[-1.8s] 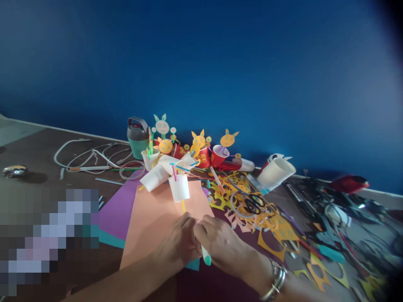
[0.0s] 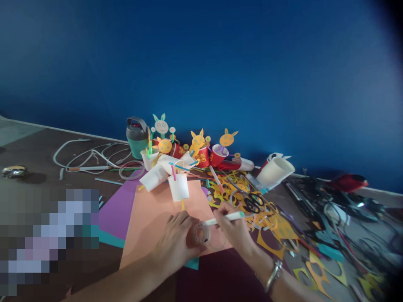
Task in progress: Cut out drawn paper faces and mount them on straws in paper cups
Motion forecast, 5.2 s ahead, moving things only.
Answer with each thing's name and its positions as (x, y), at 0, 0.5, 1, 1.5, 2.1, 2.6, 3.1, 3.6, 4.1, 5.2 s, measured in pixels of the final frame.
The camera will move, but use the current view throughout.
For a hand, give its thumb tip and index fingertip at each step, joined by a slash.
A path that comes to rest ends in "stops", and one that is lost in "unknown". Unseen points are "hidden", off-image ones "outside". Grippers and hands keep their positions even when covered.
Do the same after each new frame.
white marker with green end: (225, 218) (225, 217) (223, 218) (222, 218) (222, 219) (223, 219) (222, 220) (222, 220) (222, 252) (207, 271)
clear tape roll: (200, 234) (200, 249) (196, 240) (198, 240) (194, 242) (194, 242) (195, 241) (194, 242) (195, 241) (192, 242)
left hand: (200, 247)/(200, 227) (199, 263)/(199, 240) (195, 251)/(196, 233) (199, 257)/(196, 234) (189, 253)/(196, 235) (191, 255)/(198, 233) (193, 253)/(198, 234) (192, 254)/(198, 234) (194, 251)/(198, 240) (195, 257)/(198, 238)
right hand: (214, 213)/(221, 223) (221, 208)/(222, 217) (218, 210)/(217, 217) (216, 210)/(216, 218) (215, 212)/(216, 219) (216, 212)/(216, 218) (217, 212)/(216, 218) (216, 213)/(215, 218) (207, 242)/(209, 250) (198, 249)/(197, 257)

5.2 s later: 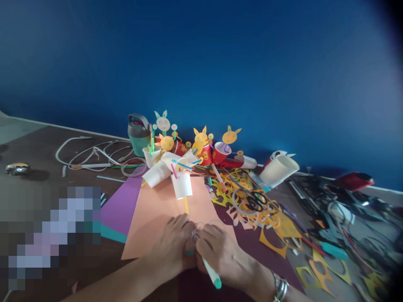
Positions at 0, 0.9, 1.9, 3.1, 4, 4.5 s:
white marker with green end: (210, 268) (200, 226) (198, 249) (260, 213) (261, 212) (255, 210)
clear tape roll: (194, 239) (194, 242) (191, 242) (224, 207) (233, 210) (233, 210)
left hand: (197, 254)/(201, 236) (198, 255)/(197, 234) (194, 249)/(193, 237) (226, 206)/(221, 194) (227, 201)/(227, 201) (217, 205)/(219, 204)
right hand: (200, 247)/(200, 255) (198, 234)/(199, 237) (199, 241)/(196, 239) (262, 206)/(252, 206) (256, 205)/(255, 211) (258, 205)/(247, 204)

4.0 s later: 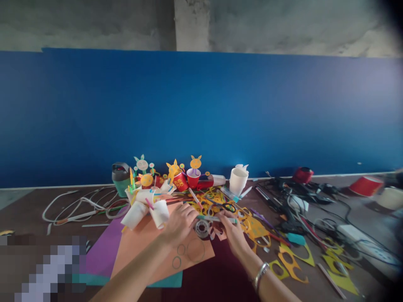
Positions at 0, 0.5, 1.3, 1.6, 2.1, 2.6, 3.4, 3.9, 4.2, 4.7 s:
white marker with green end: (224, 220) (220, 219) (199, 243) stops
green marker cap: hidden (189, 221) (177, 223) stops
left hand: (198, 218)/(200, 218) (191, 224)/(194, 223) (177, 227)/(180, 229) stops
right hand: (219, 214)/(220, 220) (220, 214)/(214, 216) (187, 242)/(193, 246) (189, 238)/(194, 245) (187, 242)/(193, 246) (187, 244)/(192, 247) (188, 247)/(192, 249) (190, 245)/(194, 246) stops

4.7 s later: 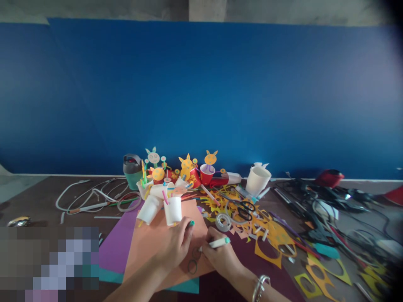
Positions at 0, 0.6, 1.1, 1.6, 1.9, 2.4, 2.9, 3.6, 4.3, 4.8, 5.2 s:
right hand: (207, 245)/(209, 246) (205, 249)/(208, 249) (204, 243)/(208, 246) (205, 245)/(209, 246) (205, 246)/(208, 247) (204, 246)/(208, 247) (205, 243)/(209, 246) (203, 245)/(207, 248) (205, 246)/(208, 247) (203, 245)/(208, 247) (205, 236)/(210, 242)

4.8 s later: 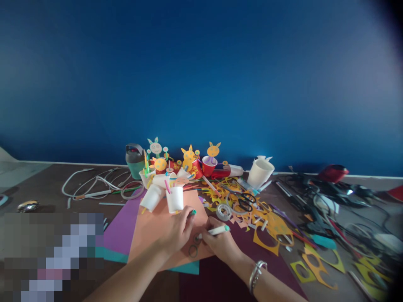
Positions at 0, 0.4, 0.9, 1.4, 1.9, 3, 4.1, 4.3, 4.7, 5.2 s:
right hand: (204, 233)/(208, 234) (205, 224)/(210, 230) (204, 234)/(207, 235) (205, 236)/(208, 236) (205, 233)/(208, 234) (199, 235)/(203, 242) (201, 239)/(205, 243) stops

